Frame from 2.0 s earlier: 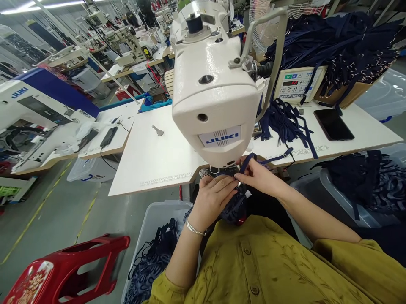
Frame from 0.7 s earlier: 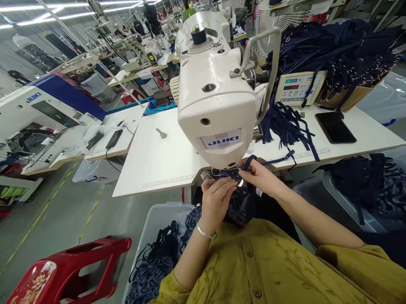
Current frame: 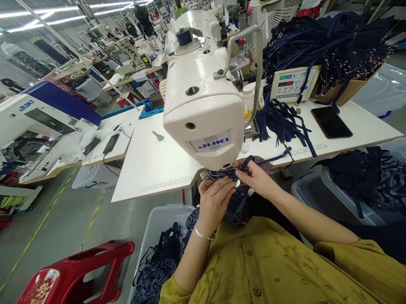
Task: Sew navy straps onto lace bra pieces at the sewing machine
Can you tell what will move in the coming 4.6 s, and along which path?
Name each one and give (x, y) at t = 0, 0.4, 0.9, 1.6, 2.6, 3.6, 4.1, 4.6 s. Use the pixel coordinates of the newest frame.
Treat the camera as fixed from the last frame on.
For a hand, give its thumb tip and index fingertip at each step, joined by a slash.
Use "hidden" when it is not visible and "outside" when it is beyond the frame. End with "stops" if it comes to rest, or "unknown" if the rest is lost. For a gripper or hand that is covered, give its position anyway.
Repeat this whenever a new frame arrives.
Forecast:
navy patterned lace bra piece: (236, 205) (236, 205) (238, 202) (240, 199) stops
left hand: (233, 189)/(237, 184) (233, 191)/(239, 184) (235, 188)/(238, 176) (235, 184)/(235, 172) stops
right hand: (236, 172)/(235, 167) (236, 172)/(235, 167) (228, 159)/(226, 156) (227, 158)/(222, 154) (230, 158)/(224, 156) (229, 159)/(224, 150) (229, 158)/(224, 154) (234, 160)/(233, 161)

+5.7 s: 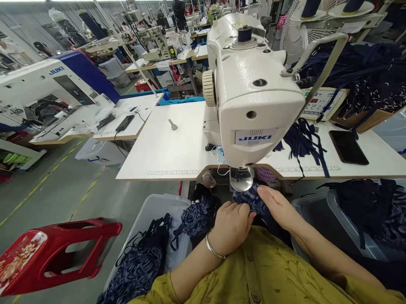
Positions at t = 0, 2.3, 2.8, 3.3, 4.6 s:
navy patterned lace bra piece: (252, 203) (246, 191) (251, 195) (251, 193) (238, 183)
left hand: (253, 210)/(247, 216) (247, 190)/(247, 177) (248, 190)/(250, 177) (229, 203)/(244, 183) (236, 192)/(246, 182)

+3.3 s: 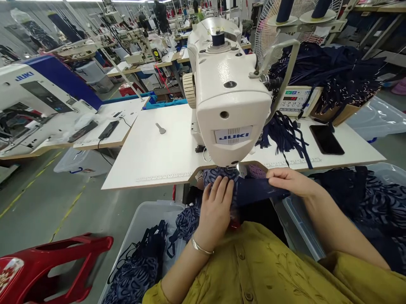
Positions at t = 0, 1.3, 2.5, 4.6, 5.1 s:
navy patterned lace bra piece: (241, 191) (228, 183) (227, 180) (226, 187) (243, 219)
left hand: (221, 203)/(233, 182) (227, 192)/(236, 181) (224, 190)/(232, 176) (217, 182)/(223, 176) (236, 219)/(231, 222)
right hand: (268, 181)/(271, 187) (244, 174)/(237, 166) (241, 169)/(234, 168) (240, 167)/(239, 168) (275, 195)/(274, 199)

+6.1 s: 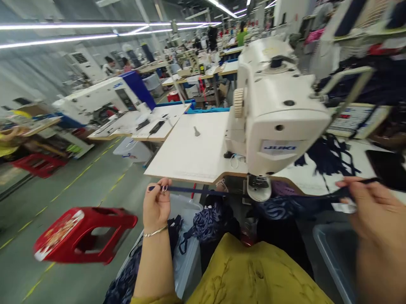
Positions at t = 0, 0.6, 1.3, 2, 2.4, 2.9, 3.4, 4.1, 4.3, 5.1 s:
navy patterned lace bra piece: (285, 206) (265, 222) (266, 223) (265, 221) (260, 221) (262, 219) (266, 220) (257, 214) (259, 215) (258, 191)
navy strap with slider: (187, 190) hidden hidden hidden hidden (264, 206) (287, 208) (288, 223) (288, 220) (274, 180)
left hand: (165, 184)/(164, 187) (260, 201)/(259, 207) (261, 208)/(264, 202) (265, 211)/(265, 208) (256, 206)/(254, 204) (268, 216)/(263, 218) (268, 217)/(266, 217) (267, 217)/(268, 214) (268, 218)/(268, 217) (264, 206)/(270, 196)
right hand: (342, 185)/(336, 187) (272, 205)/(263, 199) (274, 208)/(261, 194) (275, 209)/(267, 199) (274, 212)/(269, 213) (271, 212)/(266, 213) (272, 211)/(268, 210) (273, 220)/(275, 221) (273, 218)/(275, 218) (266, 183)/(267, 178)

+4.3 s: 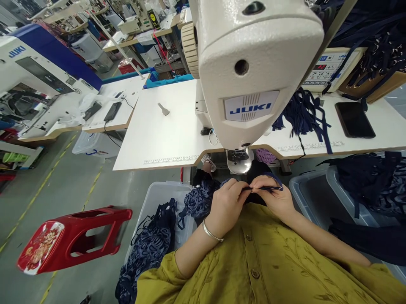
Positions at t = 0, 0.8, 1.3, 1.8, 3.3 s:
navy patterned lace bra piece: (240, 189) (237, 165) (234, 165) (231, 162) (225, 165)
navy strap with slider: (266, 187) (251, 151) hidden hidden hidden
left hand: (248, 189)/(248, 188) (243, 179)/(249, 168) (246, 173)/(246, 160) (246, 172)/(246, 157) (248, 175)/(244, 159)
right hand: (253, 189)/(254, 190) (243, 155)/(245, 150) (244, 142)/(240, 143) stops

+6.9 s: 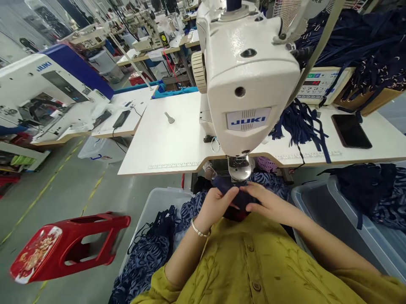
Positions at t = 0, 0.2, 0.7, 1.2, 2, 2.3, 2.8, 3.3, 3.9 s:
navy patterned lace bra piece: (244, 193) (244, 190) (251, 179) (251, 179) (250, 180) (249, 180) (250, 179) (260, 179) (243, 188)
left hand: (237, 189)/(240, 197) (248, 191)/(247, 190) (244, 185)/(246, 171) (241, 183)/(245, 169) (243, 182)/(243, 166) (243, 182)/(243, 167) (242, 182)/(239, 167) (243, 181)/(244, 168) (219, 182)/(230, 171)
right hand: (247, 205)/(240, 192) (249, 194)/(244, 189) (248, 163)/(253, 167) (253, 164)/(245, 156) (249, 158)/(242, 160) (249, 159)/(240, 157) (252, 160)/(247, 153) (274, 172)/(274, 173) (243, 164)/(247, 169)

